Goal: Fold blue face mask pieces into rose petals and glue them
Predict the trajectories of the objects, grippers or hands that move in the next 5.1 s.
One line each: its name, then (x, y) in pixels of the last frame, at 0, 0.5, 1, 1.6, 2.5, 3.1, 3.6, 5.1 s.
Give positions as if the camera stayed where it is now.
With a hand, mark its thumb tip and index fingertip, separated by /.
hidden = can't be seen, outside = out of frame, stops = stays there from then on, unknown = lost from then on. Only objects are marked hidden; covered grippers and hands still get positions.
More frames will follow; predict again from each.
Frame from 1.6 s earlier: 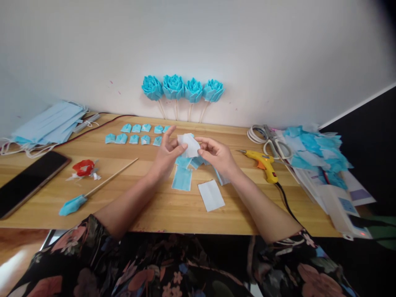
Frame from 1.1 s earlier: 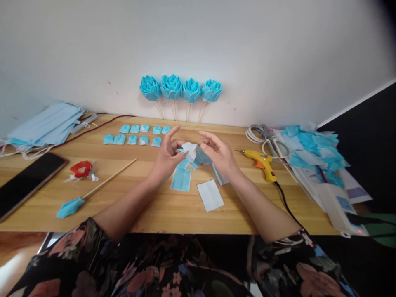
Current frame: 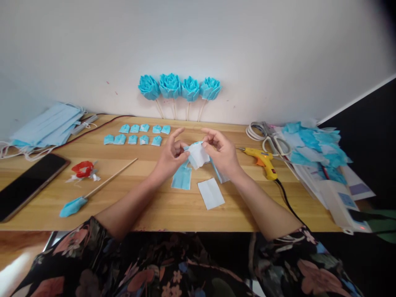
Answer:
white square of mask fabric: (198, 154) (195, 157) (195, 160) (192, 151) (191, 148) (188, 144) (194, 138) (198, 140)
wooden stick with blue rosebud: (99, 187) (99, 187) (99, 187) (99, 187) (99, 187) (99, 187) (99, 187) (77, 161)
left hand: (194, 153)/(186, 128) (182, 140)/(187, 130) (196, 152)/(192, 156) (189, 147)/(185, 150) (192, 151)/(187, 132) (191, 147)/(183, 127) (178, 141)/(168, 120) (83, 161)/(90, 167)
right hand: (203, 144)/(201, 131) (199, 148)/(196, 133) (200, 149)/(194, 134) (204, 141)/(199, 139) (200, 146)/(199, 148) (199, 144)/(197, 150) (207, 140)/(205, 142) (210, 138)/(206, 140)

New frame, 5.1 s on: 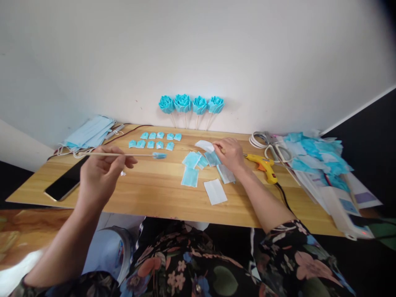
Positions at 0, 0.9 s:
wooden stick with blue rosebud: (123, 155) (142, 177)

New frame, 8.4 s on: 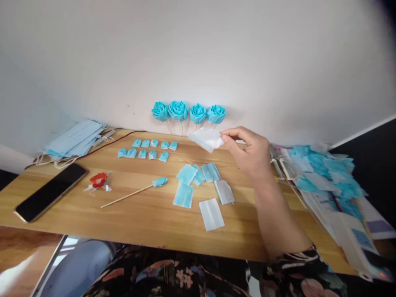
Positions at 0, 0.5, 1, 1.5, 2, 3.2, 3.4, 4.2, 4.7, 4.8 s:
white square of mask fabric: (207, 139) (208, 141) (204, 146) (193, 155) (190, 170) (185, 166) (186, 166) (184, 161) stops
right hand: (224, 137)/(219, 138) (224, 139)/(219, 141) (219, 142)/(216, 146) (205, 149)/(201, 151) (195, 158)/(187, 144) (193, 157)/(187, 144) (192, 160)/(186, 145) (199, 152)/(193, 131) (193, 154)/(189, 138) (193, 156)/(189, 136)

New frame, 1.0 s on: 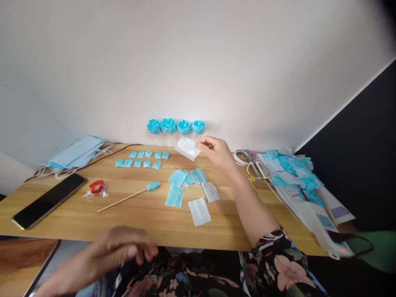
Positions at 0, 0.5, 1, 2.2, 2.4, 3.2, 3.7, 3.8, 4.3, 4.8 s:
white square of mask fabric: (187, 148) (180, 156) (178, 169) (175, 167) (176, 167) (174, 163) (172, 163) (172, 161) (176, 158) (174, 166)
left hand: (138, 245)/(153, 238) (180, 153)/(182, 154) (178, 164)/(176, 168) (174, 164)/(172, 169) (174, 163)/(174, 168) (176, 166)/(172, 173) (174, 164)/(170, 176) (175, 164)/(170, 176) (175, 164)/(172, 175) (162, 154)/(170, 158)
right hand: (199, 145)/(197, 148) (188, 151)/(186, 153) (181, 158)/(175, 148) (180, 159)/(176, 149) (180, 162)/(175, 151) (185, 155)/(180, 139) (180, 156)/(177, 145) (180, 158)/(178, 143) (184, 154)/(181, 139) (181, 160)/(175, 146)

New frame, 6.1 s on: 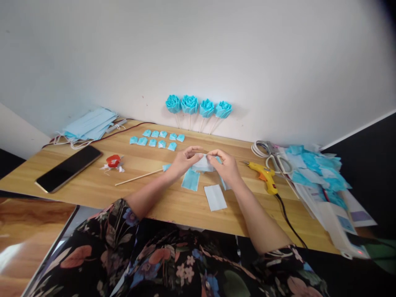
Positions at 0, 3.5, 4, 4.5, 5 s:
white square of mask fabric: (202, 163) (211, 155) (209, 153) (207, 157) (207, 164)
left hand: (205, 156)/(203, 151) (166, 245)/(181, 241) (202, 160)/(200, 143) (206, 154)/(201, 158) (205, 160)/(205, 160)
right hand: (208, 156)/(207, 159) (219, 150)/(216, 152) (218, 147)/(215, 149) (224, 147)/(214, 141) (212, 156)/(211, 161)

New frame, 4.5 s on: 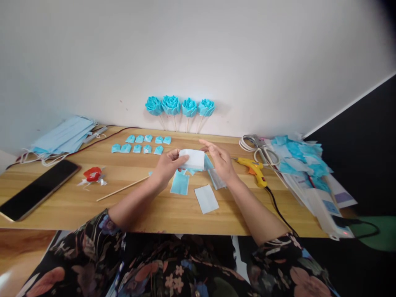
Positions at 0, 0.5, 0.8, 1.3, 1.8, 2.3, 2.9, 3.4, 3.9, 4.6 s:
white square of mask fabric: (192, 159) (194, 166) (201, 155) (197, 156) (195, 155) (204, 154) (204, 153) (204, 153) (198, 159) (192, 158)
wooden stick with blue rosebud: (129, 186) (129, 186) (129, 186) (137, 181) (136, 175) (137, 171) (139, 165) (118, 187) stops
left hand: (191, 156)/(186, 161) (191, 162)/(191, 162) (165, 153)/(167, 141) (135, 178)/(144, 170) (142, 171)/(149, 161) (146, 164)/(149, 160) (148, 164)/(148, 167) (126, 181)/(131, 181) (157, 171)/(160, 160) (192, 151)/(188, 158)
right hand: (209, 147)/(199, 141) (198, 158)/(198, 162) (208, 150)/(207, 152) (205, 151)/(204, 153) (202, 150)/(201, 152) (211, 149)/(210, 151) (212, 149)/(210, 151) (211, 149)/(210, 150) (205, 154)/(204, 157) (207, 152)/(203, 146)

